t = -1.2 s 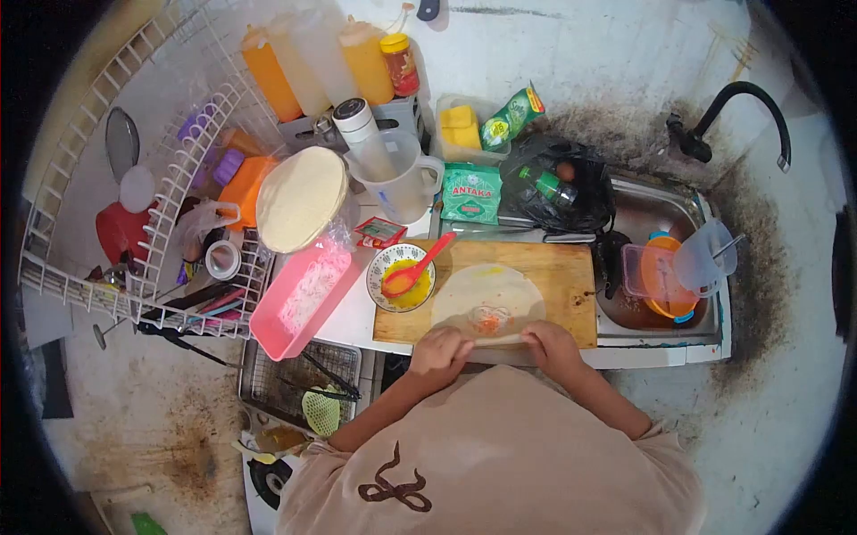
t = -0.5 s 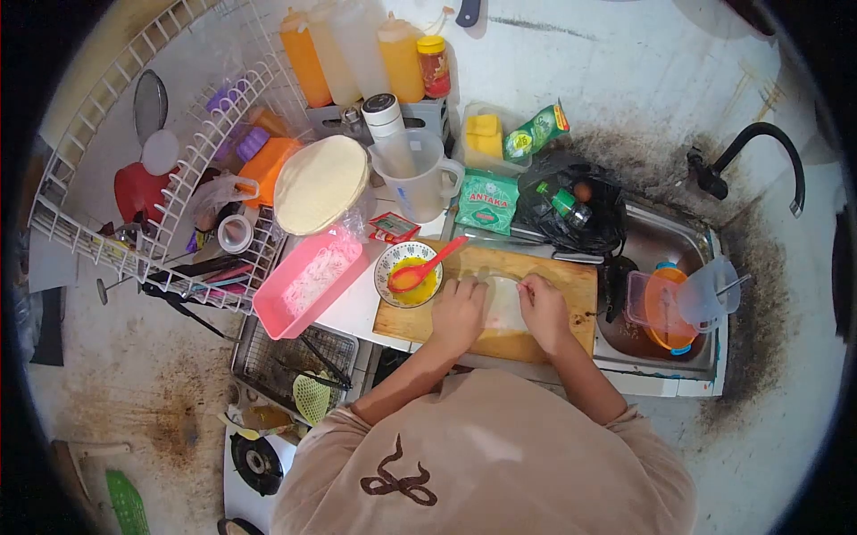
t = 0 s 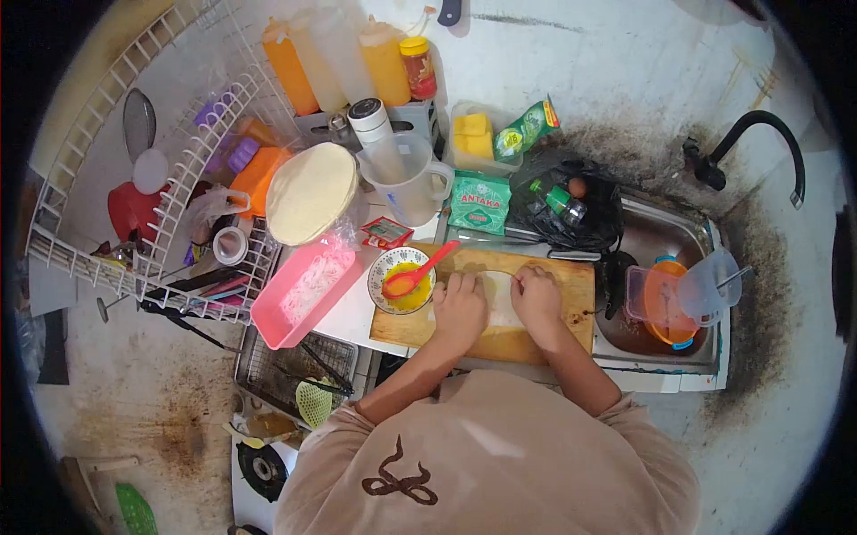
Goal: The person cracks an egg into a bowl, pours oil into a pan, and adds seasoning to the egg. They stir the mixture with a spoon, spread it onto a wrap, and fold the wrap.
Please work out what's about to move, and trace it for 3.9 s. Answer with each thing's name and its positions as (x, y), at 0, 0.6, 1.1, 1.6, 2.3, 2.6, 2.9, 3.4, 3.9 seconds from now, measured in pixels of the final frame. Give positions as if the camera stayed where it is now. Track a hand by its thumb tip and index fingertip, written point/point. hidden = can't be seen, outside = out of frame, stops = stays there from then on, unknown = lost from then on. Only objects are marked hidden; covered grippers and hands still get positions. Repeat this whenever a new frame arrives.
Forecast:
round pale wrap with filling: (497, 300) (490, 298) (491, 299) (511, 306) (516, 303) stops
left hand: (481, 297)/(478, 279) (479, 332)/(477, 308) (444, 332)/(453, 313) (466, 342)/(467, 332) (474, 349)/(472, 335) (491, 353)/(503, 321) (496, 356)/(509, 321) (503, 359)/(517, 322) (500, 360)/(510, 326)
right hand: (518, 280)/(521, 279) (539, 308)/(551, 314) (529, 312)/(541, 323) (542, 311)/(557, 297) (494, 329)/(500, 325) (516, 320)/(524, 320) (519, 321)/(531, 318) (544, 305)/(565, 291) (430, 249)/(430, 250)

